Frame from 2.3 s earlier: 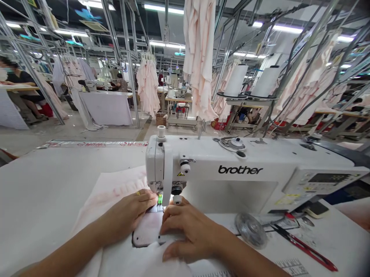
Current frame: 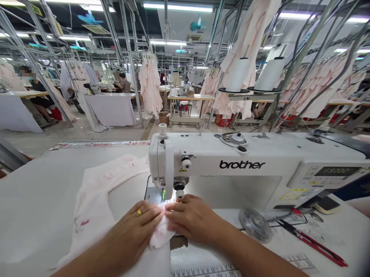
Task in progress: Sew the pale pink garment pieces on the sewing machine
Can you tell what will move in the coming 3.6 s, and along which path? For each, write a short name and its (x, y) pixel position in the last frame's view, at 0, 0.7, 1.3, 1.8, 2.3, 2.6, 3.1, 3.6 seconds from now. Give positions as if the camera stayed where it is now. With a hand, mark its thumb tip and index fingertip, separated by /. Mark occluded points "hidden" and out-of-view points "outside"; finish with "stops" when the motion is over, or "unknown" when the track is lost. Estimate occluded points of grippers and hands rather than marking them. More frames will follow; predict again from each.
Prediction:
small pale pink ruffled fabric piece: (101, 208) (107, 204) (115, 200) (114, 200) (116, 195) (117, 196) (124, 207) (128, 222)
left hand: (149, 227)/(171, 215) (153, 216)/(169, 206) (154, 204)/(163, 206) (156, 208)/(165, 206) (151, 209)/(165, 206) (152, 201)/(167, 198) (121, 181)/(123, 180) unknown
right hand: (168, 227)/(166, 218) (169, 221)/(169, 216) (170, 216)/(172, 208) (167, 222)/(168, 206) (168, 227)/(166, 208) (170, 218)/(169, 207) (167, 232)/(167, 213) outside/(149, 247)

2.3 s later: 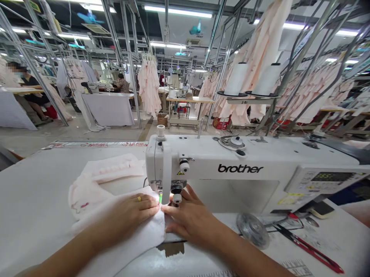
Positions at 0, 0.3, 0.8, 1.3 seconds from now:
small pale pink ruffled fabric piece: (110, 199) (111, 199) (118, 211) (122, 227)
left hand: (146, 213)/(161, 210) (148, 204)/(163, 201) (115, 183)/(118, 182) unknown
right hand: (164, 232)/(162, 212) (166, 223)/(165, 210) (162, 237)/(163, 217) outside/(143, 254)

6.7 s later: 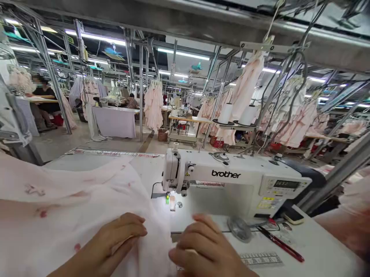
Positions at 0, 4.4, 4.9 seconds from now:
large pale pink floral garment: (81, 212) hidden (109, 197)
smartphone in cream case: (293, 215) (297, 221) (308, 233)

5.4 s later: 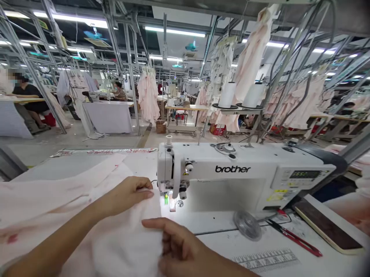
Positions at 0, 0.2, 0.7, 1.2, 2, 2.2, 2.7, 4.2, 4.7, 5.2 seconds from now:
large pale pink floral garment: (81, 223) (87, 218) (101, 206) (101, 209) (94, 213) (95, 211) (97, 208) (102, 208) (105, 205) (105, 204)
left hand: (153, 192)/(148, 197) (159, 194)/(153, 199) (159, 211)/(158, 213) (159, 206)/(158, 211) (158, 203)/(160, 208) (159, 197)/(160, 205) (159, 196)/(158, 204) (165, 228)/(171, 210) (150, 206)/(150, 216) (156, 222)/(163, 224)
right hand: outside/(144, 225) (172, 241)/(154, 221) (167, 236)/(168, 233) (171, 225)/(167, 222) (171, 225)/(168, 223) (171, 219)/(171, 220) (171, 218)/(171, 215) (170, 248)/(175, 250) (173, 264)/(180, 260) (170, 233)/(165, 235)

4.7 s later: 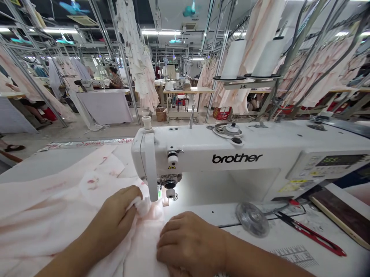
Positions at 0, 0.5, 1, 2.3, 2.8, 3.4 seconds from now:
large pale pink floral garment: (75, 208) (77, 206) (72, 208) (86, 203) (89, 201) (85, 210)
left hand: (135, 204)/(135, 215) (142, 221)/(151, 223) (145, 220)/(154, 222) (152, 219)/(161, 217) (154, 206)/(156, 212) (152, 222)/(167, 219)
right hand: (162, 268)/(171, 262) (160, 232)/(154, 234) (163, 229)/(161, 227) (168, 224)/(168, 223) (167, 224)/(171, 225) (169, 221)/(168, 220)

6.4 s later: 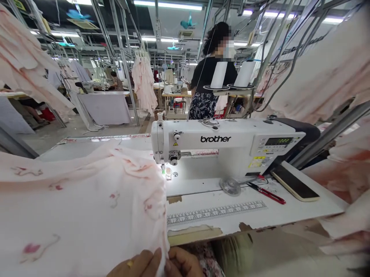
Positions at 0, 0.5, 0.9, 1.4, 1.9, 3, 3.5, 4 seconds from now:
large pale pink floral garment: hidden hidden (94, 202) (97, 195) (104, 183) (113, 176) (113, 175) (113, 172)

